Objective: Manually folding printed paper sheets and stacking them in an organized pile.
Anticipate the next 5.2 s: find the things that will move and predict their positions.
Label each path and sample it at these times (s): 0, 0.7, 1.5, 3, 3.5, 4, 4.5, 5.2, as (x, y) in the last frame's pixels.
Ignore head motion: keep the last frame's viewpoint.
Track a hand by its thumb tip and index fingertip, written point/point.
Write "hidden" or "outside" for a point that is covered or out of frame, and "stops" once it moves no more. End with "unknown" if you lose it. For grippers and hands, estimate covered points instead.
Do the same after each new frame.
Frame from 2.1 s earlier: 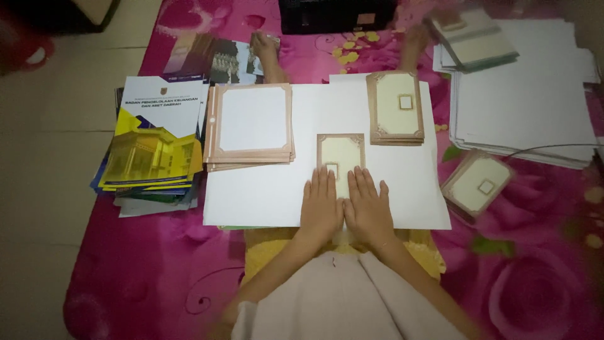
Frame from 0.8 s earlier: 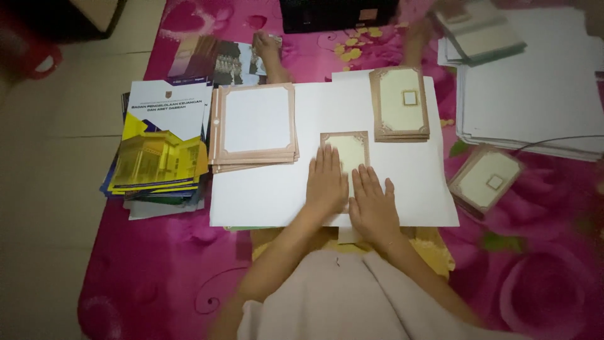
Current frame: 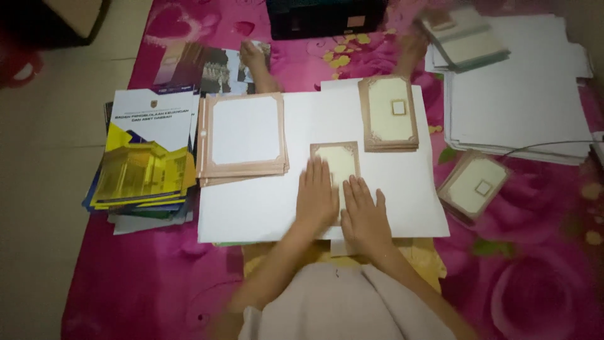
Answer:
left hand: (336, 186)/(325, 162) (338, 208)/(328, 178) (335, 166)/(322, 144) (337, 193)/(329, 167) (337, 201)/(328, 174) (339, 200)/(331, 174) (338, 195)/(328, 169) (338, 191)/(328, 166)

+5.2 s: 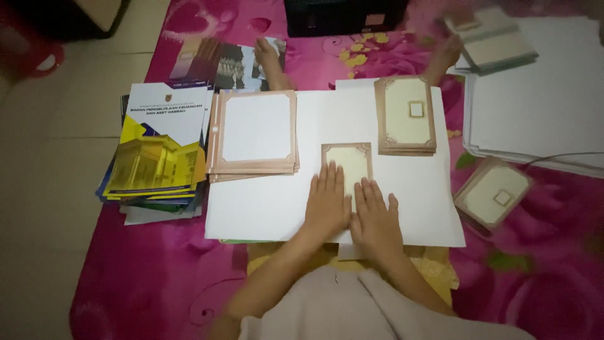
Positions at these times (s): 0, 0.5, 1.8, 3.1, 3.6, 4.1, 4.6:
cream card with brown ornate border: (348, 184) (349, 184) (403, 111) stops
cream card with brown ornate border: (254, 128) (254, 128) (255, 127) (267, 155) (338, 175) (355, 184) (348, 186)
left hand: (348, 193)/(340, 168) (343, 240)/(332, 203) (307, 173)/(296, 150) (281, 187)/(280, 176) (307, 207)/(304, 190) (364, 197)/(345, 167) (342, 187)/(339, 166)
right hand: (355, 213)/(356, 185) (356, 213)/(358, 185) (399, 109)/(428, 96) (341, 177)/(347, 156) (375, 188)/(389, 155) (369, 209)/(386, 175) (350, 174)/(353, 154)

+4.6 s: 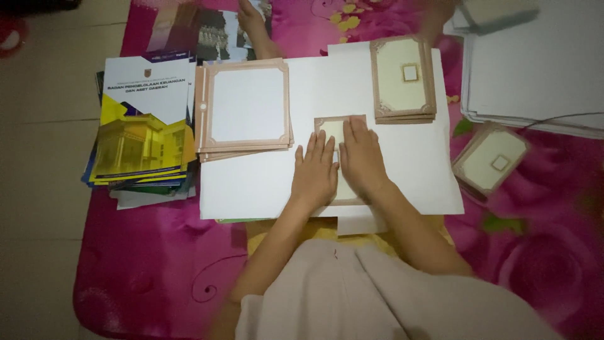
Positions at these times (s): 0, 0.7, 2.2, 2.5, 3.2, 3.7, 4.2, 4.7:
right hand: (343, 148)/(346, 126) (346, 161)/(349, 139) (344, 145)/(347, 123) (346, 176)/(348, 153) (347, 146)/(351, 125) (344, 157)/(348, 135) (343, 166)/(345, 143) (348, 178)/(350, 155)

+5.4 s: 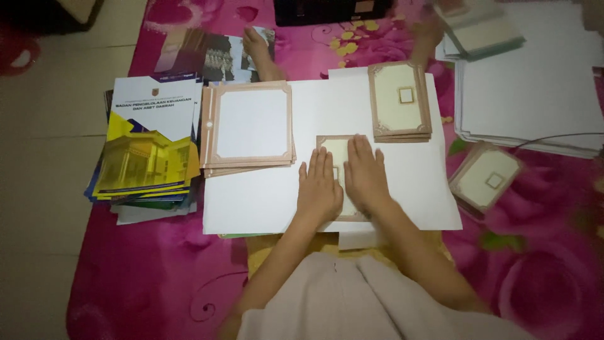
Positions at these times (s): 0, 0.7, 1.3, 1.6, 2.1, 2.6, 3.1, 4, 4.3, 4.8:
left hand: (336, 180)/(329, 155) (340, 179)/(332, 155) (343, 184)/(331, 159) (341, 160)/(329, 138) (342, 168)/(329, 145) (345, 180)/(332, 156) (344, 188)/(330, 163) (341, 175)/(327, 151) (344, 174)/(330, 150) (344, 187)/(331, 162)
right hand: (347, 164)/(350, 144) (347, 165)/(349, 144) (350, 190)/(350, 168) stops

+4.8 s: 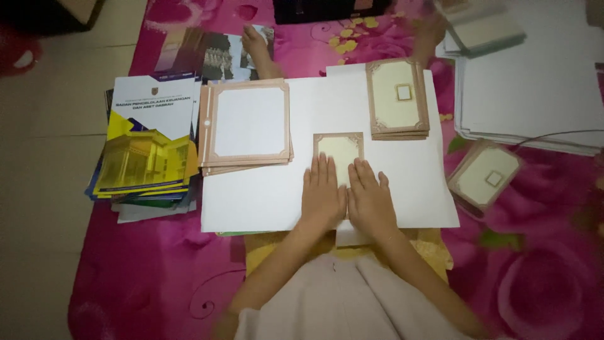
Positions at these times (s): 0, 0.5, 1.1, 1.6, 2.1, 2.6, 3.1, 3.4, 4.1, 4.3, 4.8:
left hand: (343, 185)/(330, 159) (343, 188)/(330, 163) (343, 184)/(330, 159) (346, 192)/(337, 165) (344, 197)/(336, 169) (342, 192)/(334, 165) (342, 188)/(333, 161) (341, 161)/(330, 137) (340, 168)/(329, 143) (346, 192)/(340, 164) (343, 215)/(330, 178)

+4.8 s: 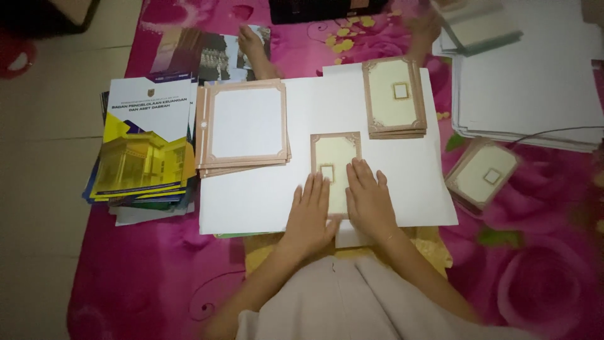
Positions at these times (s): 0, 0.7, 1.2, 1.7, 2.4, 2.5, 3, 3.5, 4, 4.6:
cream card with brown ornate border: (337, 175) (326, 198) (352, 127) (389, 97) stops
cream card with brown ornate border: (243, 122) (243, 122) (243, 122) (245, 122) (286, 148) (303, 160) (335, 178) stops
left hand: (340, 215)/(327, 179) (298, 233)/(312, 229) (293, 173)/(286, 150) (265, 170)/(265, 144) (250, 168)/(215, 149) (271, 165)/(237, 148) (334, 177)/(328, 156) stops
right hand: (348, 187)/(348, 165) (342, 182)/(322, 162) (375, 140)/(381, 121) (388, 108)/(411, 92) (332, 171)/(341, 144) (345, 182)/(355, 153) (352, 191)/(348, 172) (345, 202)/(345, 180) (345, 205)/(342, 182) (343, 199)/(343, 176)

